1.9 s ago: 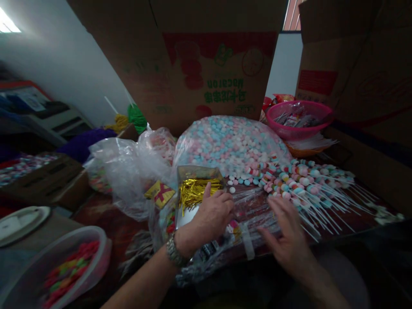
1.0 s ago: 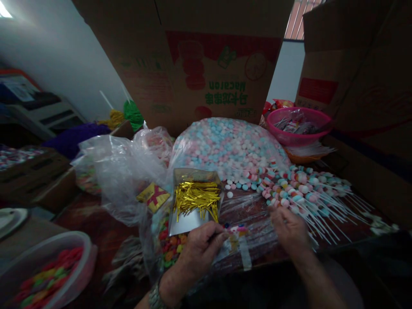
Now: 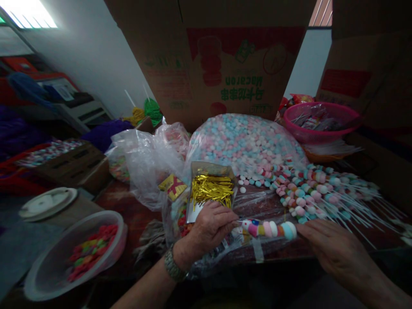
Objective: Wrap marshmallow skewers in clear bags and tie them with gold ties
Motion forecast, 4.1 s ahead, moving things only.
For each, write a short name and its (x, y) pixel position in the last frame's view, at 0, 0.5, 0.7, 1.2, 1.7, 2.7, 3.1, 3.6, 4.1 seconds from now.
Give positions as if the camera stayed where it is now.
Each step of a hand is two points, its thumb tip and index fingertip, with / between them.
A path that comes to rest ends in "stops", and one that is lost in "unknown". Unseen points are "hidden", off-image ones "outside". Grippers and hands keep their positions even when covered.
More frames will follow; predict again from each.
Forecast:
pastel marshmallow skewer: (267, 229) (249, 237) (248, 239) (247, 222) (223, 216) (226, 222) (228, 239) (212, 244) (195, 249)
clear printed candy bag: (241, 229) (245, 237) (244, 239) (240, 218) (224, 218) (230, 224) (233, 236) (234, 263) (197, 243)
left hand: (237, 225)/(240, 224) (257, 257)/(249, 243) (259, 264)/(248, 245) (236, 218)/(221, 198) (229, 200)/(228, 208) (225, 232)/(225, 217) (236, 237)/(239, 244) (231, 272)/(229, 271) (206, 229)/(209, 235)
right hand: (308, 236)/(293, 231) (285, 243)/(276, 248) (282, 245)/(274, 250) (267, 238)/(263, 245) (241, 244)/(233, 248) (249, 233)/(248, 243) (253, 226)/(249, 225) (239, 270)/(238, 278) (229, 209)/(227, 214)

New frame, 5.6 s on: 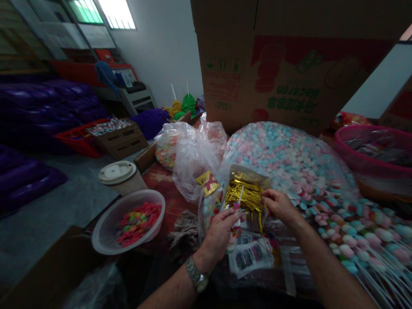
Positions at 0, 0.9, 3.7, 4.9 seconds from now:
clear printed candy bag: hidden hidden (264, 247) (283, 236)
left hand: (242, 213)/(242, 220) (238, 217)/(237, 220) (259, 236)/(256, 239) (279, 240)/(283, 237)
right hand: (262, 196)/(258, 198) (266, 197)/(263, 202) (374, 304)/(362, 284) (380, 251)/(367, 249)

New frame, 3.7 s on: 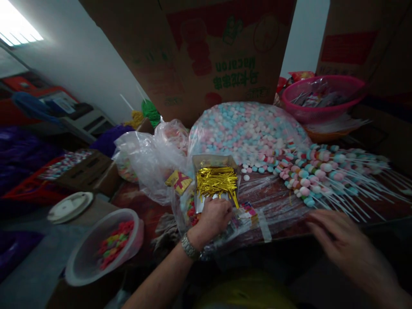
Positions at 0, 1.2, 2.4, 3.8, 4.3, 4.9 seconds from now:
pastel marshmallow skewer: hidden hidden (285, 204) (236, 211) (224, 204) (220, 206)
clear printed candy bag: (237, 219) (239, 204) (242, 207) (232, 211) (227, 206) (225, 207)
left hand: (231, 211)/(230, 215) (235, 209)/(240, 205) (236, 212)/(242, 208) (277, 244)/(278, 216) (227, 187)/(224, 194) (212, 212)/(209, 191)
right hand: (313, 226)/(306, 215) (323, 184)/(316, 186) (329, 216)/(313, 208) (261, 223)/(257, 232) (247, 223)/(247, 235) (251, 212)/(254, 224)

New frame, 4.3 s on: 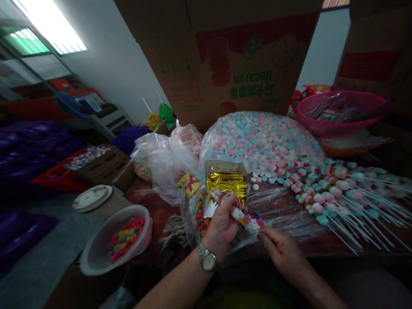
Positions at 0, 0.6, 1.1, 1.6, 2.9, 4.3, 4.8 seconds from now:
pastel marshmallow skewer: (234, 211) (230, 213) (228, 240) (223, 254) (228, 255) (236, 206) (357, 217)
clear printed candy bag: (238, 214) (235, 214) (232, 233) (226, 251) (230, 251) (236, 210) (357, 220)
left hand: (239, 194)/(235, 200) (223, 218)/(222, 196) (239, 225)/(245, 231) (245, 230)/(247, 233) unknown
right hand: (257, 233)/(256, 246) (262, 222)/(265, 236) (246, 219)/(243, 212) (246, 235)/(234, 230) (238, 227)/(231, 208) (241, 224)/(245, 236) (334, 238)/(330, 231)

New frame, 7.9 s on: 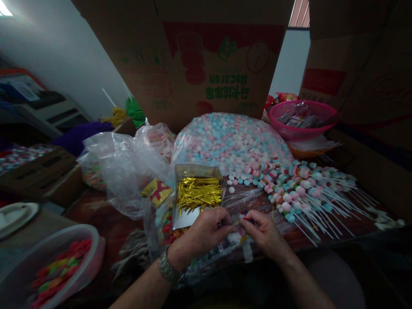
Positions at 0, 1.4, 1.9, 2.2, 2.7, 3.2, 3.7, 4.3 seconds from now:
pastel marshmallow skewer: hidden hidden (273, 217) (275, 220) (278, 227) (259, 250) (258, 239) (246, 231)
clear printed candy bag: (234, 224) (227, 221) (229, 222) (231, 227) (234, 226) (235, 246) (237, 232) (242, 231)
left hand: (235, 227)/(229, 229) (220, 225)/(225, 225) (221, 223)/(224, 223) (220, 225)/(224, 225) (223, 224)/(226, 224) (230, 224)/(229, 227) (226, 223)/(225, 226) (240, 244)/(238, 223)
right hand: (242, 220)/(245, 228) (310, 207)/(303, 207) (316, 239)/(301, 227) unknown

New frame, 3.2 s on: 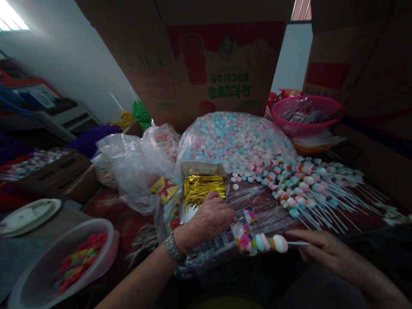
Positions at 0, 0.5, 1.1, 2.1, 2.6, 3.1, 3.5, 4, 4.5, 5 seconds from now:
pastel marshmallow skewer: (263, 243) (261, 232) (250, 225) (226, 255) (222, 260) (210, 276) (193, 270) (171, 263) (172, 253) (173, 243)
clear printed candy bag: (238, 235) (239, 223) (244, 222) (231, 250) (229, 253) (214, 273) (196, 266) (174, 258) (174, 248) (174, 238)
left hand: (234, 218)/(233, 221) (230, 217)/(229, 220) (244, 237)/(241, 217) (246, 243)/(247, 251) (240, 252)/(239, 256) (235, 268)/(230, 264) (210, 265)/(213, 259) (185, 237)/(187, 242) (185, 247)/(189, 249) (179, 219)/(180, 222)
right hand: (301, 243)/(285, 234) (297, 248)/(303, 267) (285, 238)/(295, 260) (251, 238)/(251, 245) (241, 220)/(243, 233) (238, 254)/(231, 252) (217, 267)/(226, 283) (201, 231)/(195, 224) (199, 227)/(200, 245) (218, 187)/(217, 192)

